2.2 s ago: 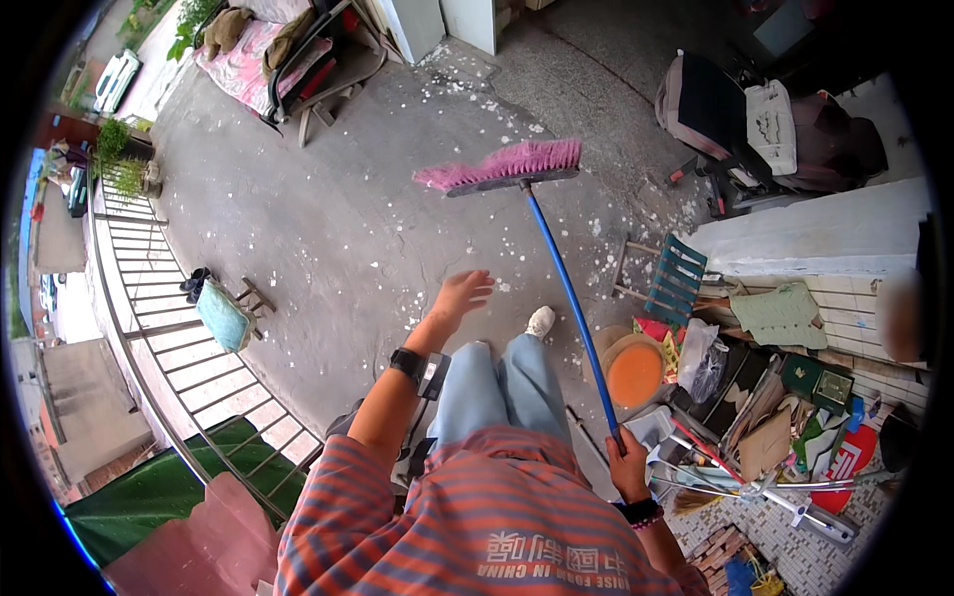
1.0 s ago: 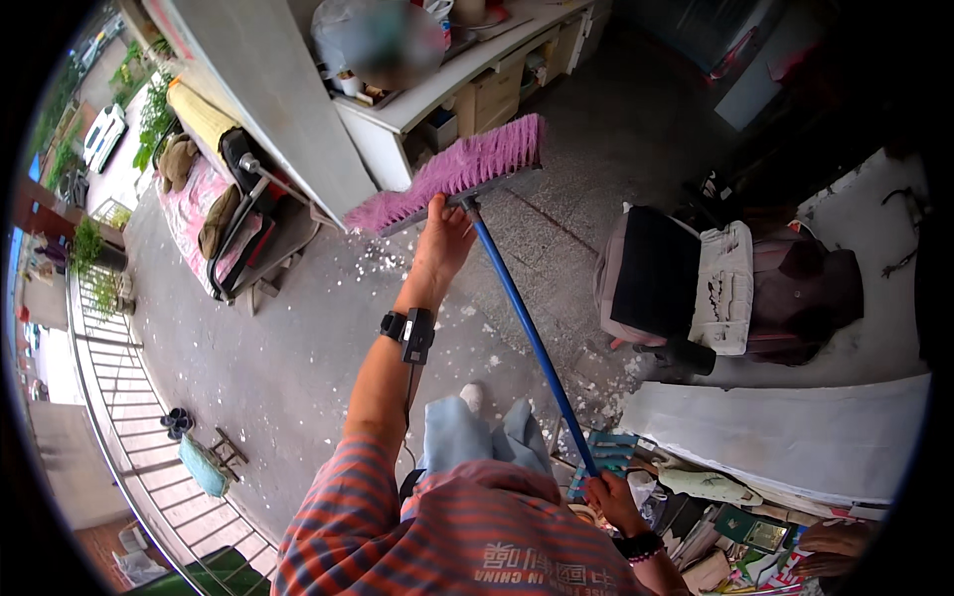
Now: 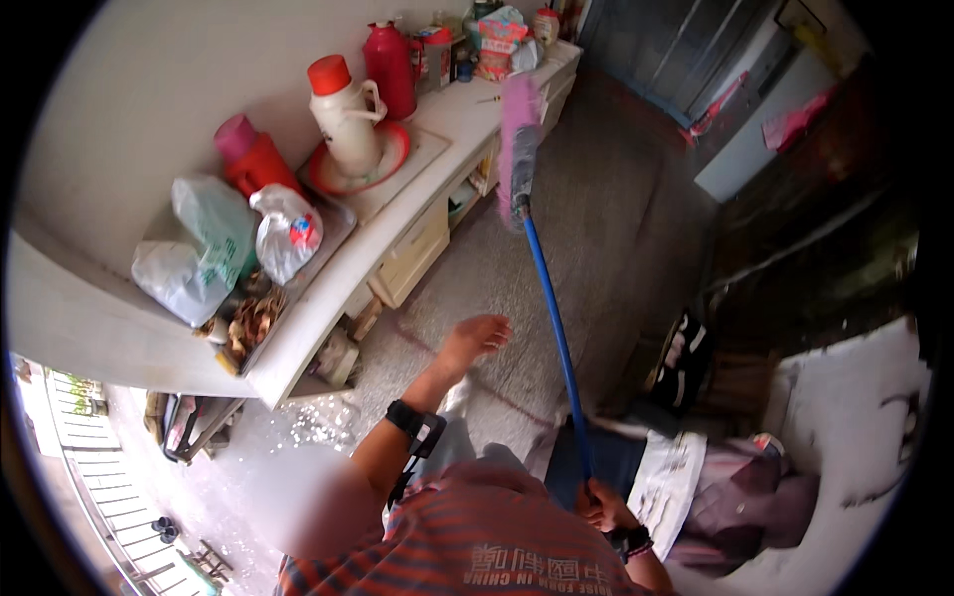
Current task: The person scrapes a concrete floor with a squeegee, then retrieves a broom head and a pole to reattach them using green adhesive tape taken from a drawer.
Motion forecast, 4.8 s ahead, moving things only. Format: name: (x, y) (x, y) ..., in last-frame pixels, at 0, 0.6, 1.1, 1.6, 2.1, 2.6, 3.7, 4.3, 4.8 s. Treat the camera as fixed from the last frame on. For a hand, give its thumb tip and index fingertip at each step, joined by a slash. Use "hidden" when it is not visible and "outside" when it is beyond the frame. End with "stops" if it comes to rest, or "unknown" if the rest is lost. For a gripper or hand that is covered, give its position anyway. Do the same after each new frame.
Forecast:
pink broom with blue handle: (543, 276) (544, 188) (506, 137) (492, 124) (487, 105) stops
cream wooden drawer: hidden hidden hidden hidden hidden hidden (568, 80) (580, 76) (585, 65)
left hand: (492, 318)/(506, 318) (554, 194)/(559, 201) (544, 129)/(546, 135) (521, 109)/(520, 114) (524, 107)/(517, 117) (575, 123)/(573, 127) (619, 142)/(618, 145) (607, 122)/(599, 123) (586, 110)/(574, 107)
right hand: (592, 475)/(595, 504) (647, 285)/(656, 296) (627, 147)/(636, 149) (577, 90)/(578, 89) (566, 80)/(561, 77) (569, 101)/(564, 95) (568, 108)/(558, 102) (593, 122)/(579, 113) (583, 90)/(576, 88)

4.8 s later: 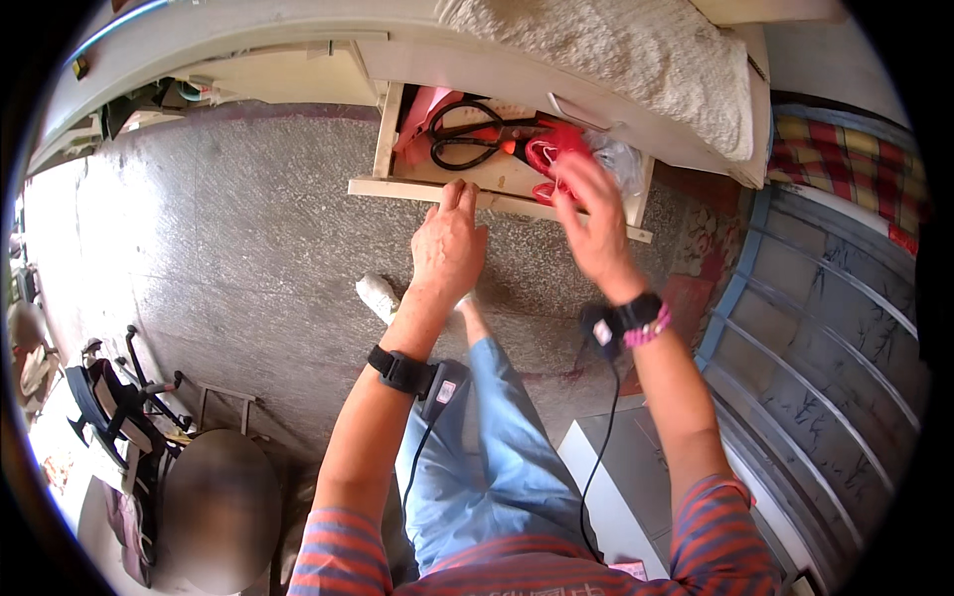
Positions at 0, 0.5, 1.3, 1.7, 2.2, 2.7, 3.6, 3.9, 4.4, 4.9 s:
cream wooden drawer: (507, 161) (424, 169) (415, 167) (415, 179) (408, 175) (448, 163) hidden hidden hidden hidden
red mesh bag: (555, 155) (586, 190) (533, 163) (535, 161) (535, 161) (535, 161) hidden hidden hidden hidden
clear plastic bag: (617, 159) (617, 159) (617, 159) (617, 145) (624, 153) (647, 163) (617, 552) hidden hidden hidden
left hand: (478, 230)/(470, 186) (482, 231)/(473, 189) (480, 233)/(474, 191) (484, 227)/(482, 189) (481, 227)/(478, 190) (479, 232)/(475, 188) (364, 459)/(325, 388) unknown
right hand: (555, 199)/(557, 169) (600, 202)/(601, 197) (563, 192)/(562, 182) (585, 165)/(599, 152) (620, 175)/(625, 166) (680, 179)/(670, 169) unknown

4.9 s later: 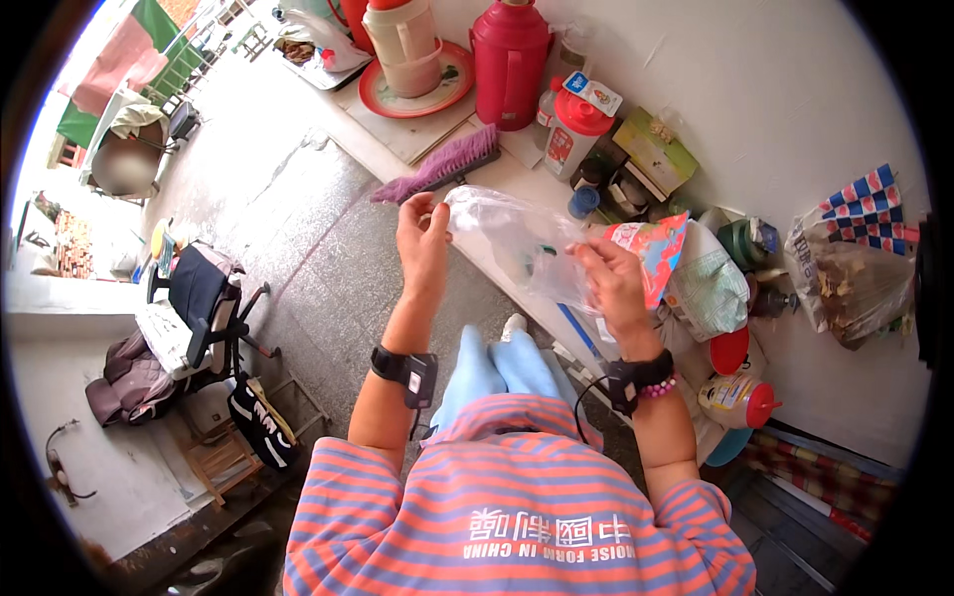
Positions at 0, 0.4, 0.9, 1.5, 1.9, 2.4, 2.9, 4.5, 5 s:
pink broom with blue handle: (465, 164) (465, 164) (465, 164) (465, 164) (465, 164) (465, 164) (465, 164) (481, 199) (410, 177)
clear plastic bag: (519, 246) (543, 236) (543, 260) (551, 224) (517, 177) stops
green tape roll: (540, 258) (545, 243) (547, 278) (491, 210) (483, 197) (488, 221) (478, 228) (353, 206) (341, 188)
left hand: (447, 206)/(448, 199) (542, 237)/(547, 235) (550, 270)/(544, 261) (501, 195)/(513, 201) (475, 184)/(486, 182) (465, 214)/(470, 212) (462, 209)/(459, 211) (362, 198)/(360, 193) (342, 179)/(340, 174)
right hand: (581, 248)/(569, 253) (578, 220)/(571, 220) (579, 226)/(574, 227) (611, 196)/(622, 178) (490, 210)/(497, 184) (494, 228)/(485, 212) (485, 222)/(477, 221) (490, 219)/(495, 224) (430, 191)/(427, 213)

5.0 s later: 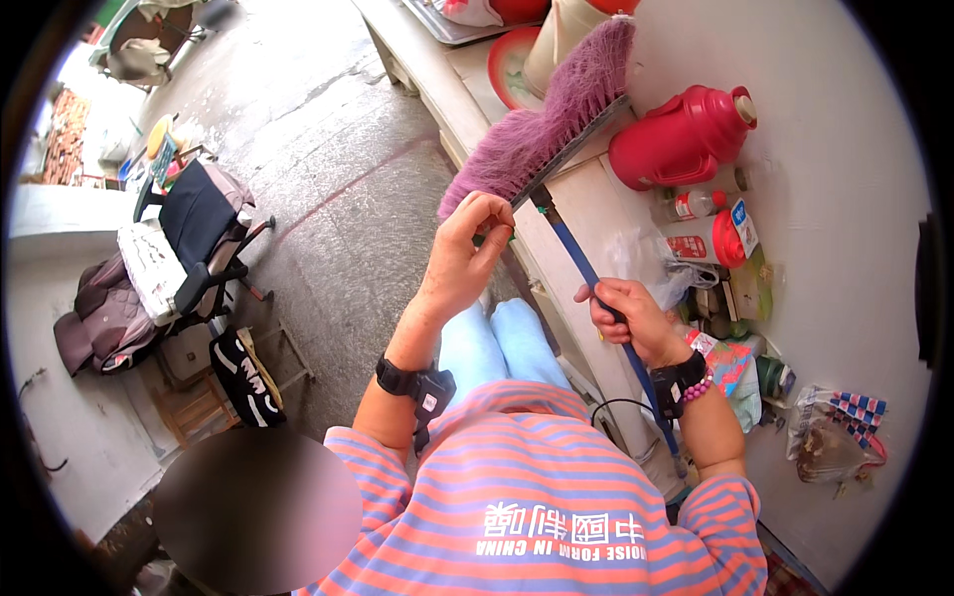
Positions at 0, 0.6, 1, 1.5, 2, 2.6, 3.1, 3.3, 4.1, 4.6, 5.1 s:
pink broom with blue handle: (574, 249) (529, 255) (516, 267) (514, 277) (508, 278) (517, 265) (534, 259) (550, 248) (547, 252) (528, 260) (519, 254)
green tape roll: (493, 234) (472, 253) (477, 267) hidden hidden (460, 255) (490, 249) (487, 258) (471, 315) (495, 316) (507, 328)
left hand: (503, 228)/(506, 223) (497, 235)/(496, 222) (481, 243)/(478, 232) (477, 245)/(475, 233) (471, 246)/(465, 240) (462, 265)/(449, 246) (497, 249)/(482, 241) (494, 256)/(479, 254) (467, 276)/(486, 285) (484, 306)/(500, 296) (493, 330)/(505, 318)
right hand: (598, 284)/(581, 301) (562, 295)/(554, 309) (550, 307)/(544, 318) (547, 316)/(546, 327) (539, 315)/(540, 329) (552, 302)/(547, 323) (562, 294)/(558, 314) (574, 285)/(569, 303) (574, 292)/(568, 306) (559, 295)/(546, 308) (544, 305)/(539, 308)

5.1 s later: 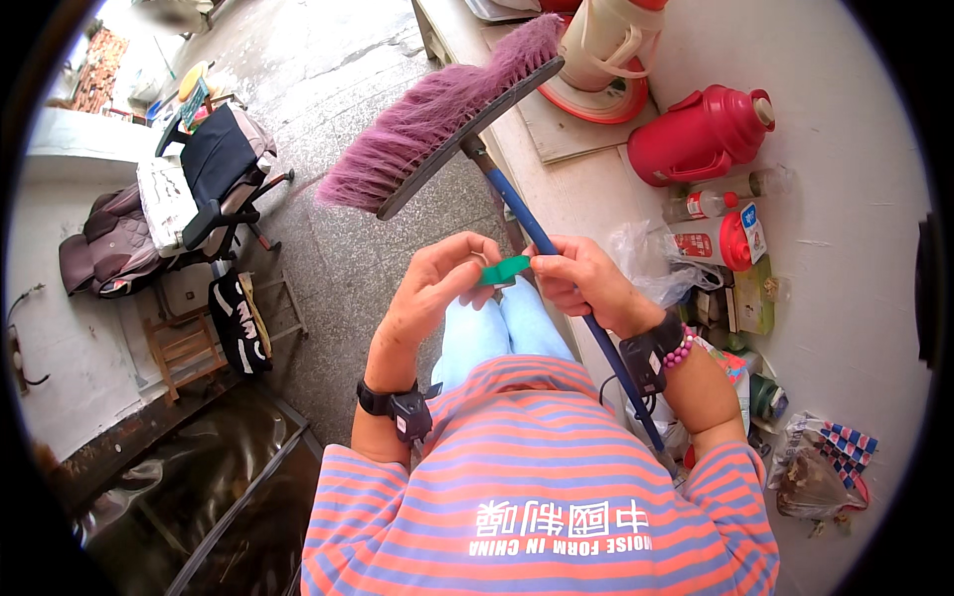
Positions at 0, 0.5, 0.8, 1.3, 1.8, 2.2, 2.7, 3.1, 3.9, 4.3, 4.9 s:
pink broom with blue handle: (520, 209) (549, 213) (585, 215) (608, 214) (587, 251) (582, 252) (579, 256) (570, 258) stops
green tape roll: (496, 274) (524, 265) (564, 262) (558, 283) (536, 270) (530, 271) (532, 271) (533, 272) (523, 271) (522, 274) (510, 259)
left hand: (481, 273)/(496, 264) (528, 265)/(536, 254) (562, 268)/(574, 246) (585, 266)/(583, 262) (561, 222)/(563, 230) (551, 221)/(552, 231) (549, 218)/(547, 233) (544, 213)/(554, 231) (543, 239)/(549, 238) (537, 256)/(539, 249) (523, 254)/(528, 255)
right hand: (538, 259)/(532, 263) (562, 266)/(563, 271) (584, 266)/(587, 269) (605, 260)/(605, 269) (600, 282)/(593, 287) (598, 287)/(597, 284) (596, 291)/(597, 287) (584, 290)/(582, 294) (584, 303)/(581, 297) stops

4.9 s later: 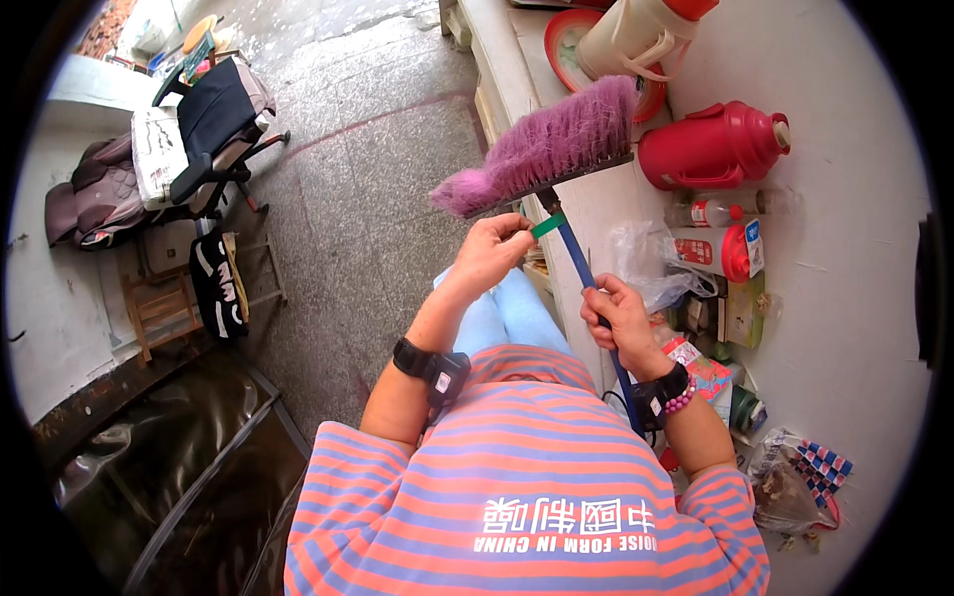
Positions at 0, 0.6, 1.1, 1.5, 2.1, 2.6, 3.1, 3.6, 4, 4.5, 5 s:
pink broom with blue handle: (575, 252) (565, 256) (566, 264) (563, 267) (559, 269) (552, 268) (561, 273) (564, 279) (565, 282) (561, 284) (558, 278)
green tape roll: (516, 241) (507, 237) (509, 236) (511, 242) (513, 251) (506, 246) (503, 257) (506, 262) (519, 278) (509, 259) (512, 255)
left hand: (530, 237)/(534, 240) (525, 238)/(523, 243) (526, 234)/(525, 239) (527, 242)/(516, 241) (520, 246)/(511, 246) (526, 244)/(524, 243) (521, 257)/(519, 255) (519, 260)/(518, 256) (529, 262)/(537, 261) (525, 254)/(522, 254) (529, 242)/(532, 245)
right hand: (587, 290)/(587, 293) (579, 292)/(578, 299) (580, 292)/(576, 303) (575, 304)/(576, 307) (568, 299)/(563, 307) (560, 297)/(563, 301) (574, 302)/(569, 304) (574, 305)/(572, 306) (574, 306)/(572, 307) (578, 307)/(572, 316) (577, 301)/(566, 316)

